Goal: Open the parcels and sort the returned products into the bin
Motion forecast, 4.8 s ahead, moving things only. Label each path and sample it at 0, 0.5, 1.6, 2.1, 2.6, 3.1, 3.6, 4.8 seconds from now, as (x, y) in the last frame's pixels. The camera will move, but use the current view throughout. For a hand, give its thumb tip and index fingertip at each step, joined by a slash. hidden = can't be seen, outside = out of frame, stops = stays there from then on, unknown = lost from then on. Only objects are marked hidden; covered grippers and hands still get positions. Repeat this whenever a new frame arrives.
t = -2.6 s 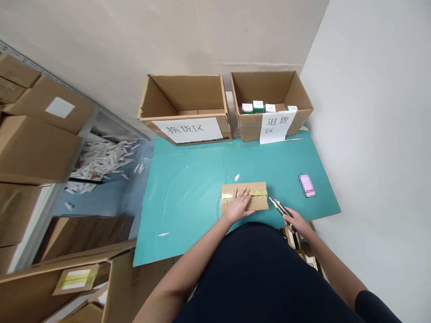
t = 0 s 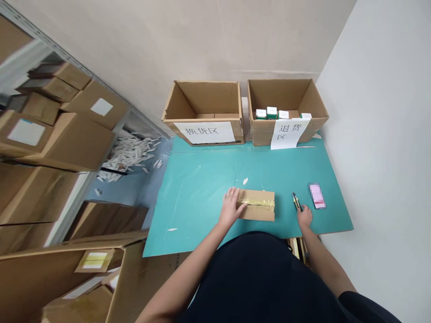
small taped cardboard parcel: (256, 205) (255, 200) (255, 199) (255, 201) (256, 197) (256, 200) (256, 198) (257, 193)
left hand: (245, 203)/(239, 189) (235, 193)/(237, 191) (242, 195)/(237, 186) (239, 214)/(235, 203) (238, 212)/(235, 204) (240, 209)/(234, 198) (238, 202)/(233, 193) unknown
right hand: (299, 207)/(301, 204) (278, 188)/(273, 185) (271, 191)/(272, 182) (272, 210)/(276, 194) (274, 209)/(273, 196) (272, 209)/(275, 195) (273, 207)/(275, 199) (267, 212)/(271, 209)

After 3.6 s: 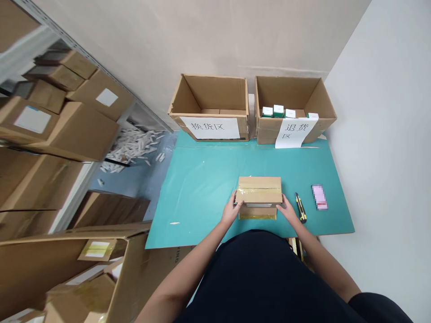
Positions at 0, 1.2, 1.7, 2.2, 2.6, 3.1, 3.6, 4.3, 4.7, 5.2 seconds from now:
yellow and black utility knife: (301, 208) (301, 208) (301, 208) (301, 208) (299, 205) (291, 194) (254, 197) (254, 198) (259, 198) (267, 198)
right hand: (276, 206)/(277, 198) (269, 211)/(273, 208) (270, 207)/(273, 199) (288, 209)/(286, 202) (298, 212)/(301, 207) (290, 201)/(291, 194) (261, 201)/(252, 196) (261, 201)/(254, 198) (267, 199)/(258, 198) (276, 199)/(265, 198)

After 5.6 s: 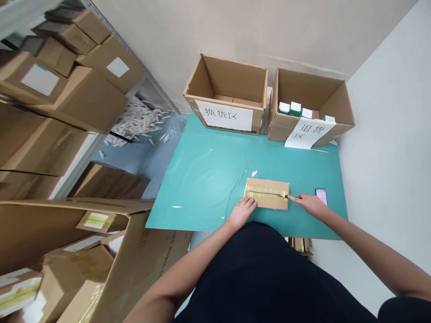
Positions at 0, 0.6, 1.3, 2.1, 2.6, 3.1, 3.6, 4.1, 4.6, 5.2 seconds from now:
yellow and black utility knife: (296, 199) (304, 202) (306, 205) (297, 208) (297, 210) (297, 213) (300, 215) (297, 207) (297, 209) (297, 214)
left hand: (251, 208)/(259, 203) (250, 207)/(258, 203) (260, 203)/(261, 191) (258, 206)/(260, 190) stops
right hand: (301, 203)/(289, 196) (311, 208)/(299, 200) (307, 212)/(306, 201) (295, 210)/(296, 202) (295, 214)/(295, 205) (296, 216)/(295, 208) (300, 220)/(297, 210) (297, 212)/(296, 202) (296, 214)/(295, 204) (295, 218)/(294, 209)

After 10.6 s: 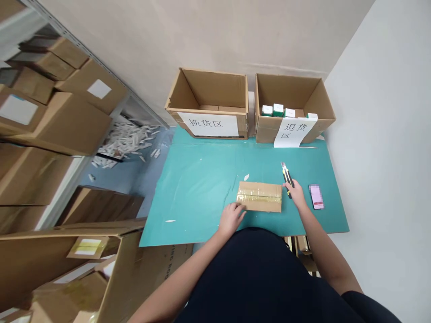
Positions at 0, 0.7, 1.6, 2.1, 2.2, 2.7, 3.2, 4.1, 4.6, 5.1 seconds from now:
yellow and black utility knife: (288, 178) (278, 183) (288, 193) (296, 200) (296, 200) (298, 204) (299, 207) (301, 214) (299, 205) (296, 206)
left hand: (244, 211)/(246, 206) (257, 198)/(252, 181) (240, 200)/(248, 188) (248, 208)/(252, 190) (249, 208)/(252, 191) stops
right hand: (285, 183)/(284, 184) (281, 193)/(281, 193) (281, 205)/(282, 205) (284, 210)/(286, 201) (283, 209)/(286, 200) (284, 213)/(285, 203) (285, 216)/(285, 206) (286, 224)/(284, 214) (285, 213)/(286, 204) (283, 218)/(284, 208)

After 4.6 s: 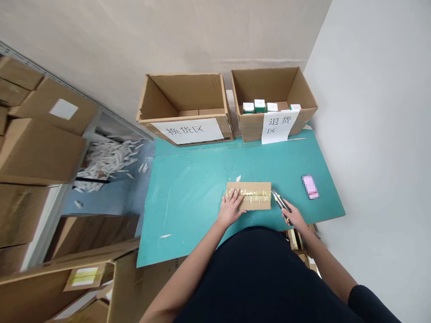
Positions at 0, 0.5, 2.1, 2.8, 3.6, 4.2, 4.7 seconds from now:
yellow and black utility knife: (282, 205) (280, 206) (296, 194) (292, 183) (268, 204) stops
left hand: (244, 210)/(244, 195) (244, 210)/(244, 195) (244, 207)/(244, 193) (240, 209)/(243, 197) (245, 205)/(247, 195) (246, 205)/(247, 192) (245, 212)/(247, 214)
right hand: (280, 208)/(281, 199) (279, 213)/(280, 203) (293, 199)/(296, 197) (291, 192)/(294, 189) (256, 190)/(250, 182) (258, 181)/(249, 179) (258, 169)/(255, 165)

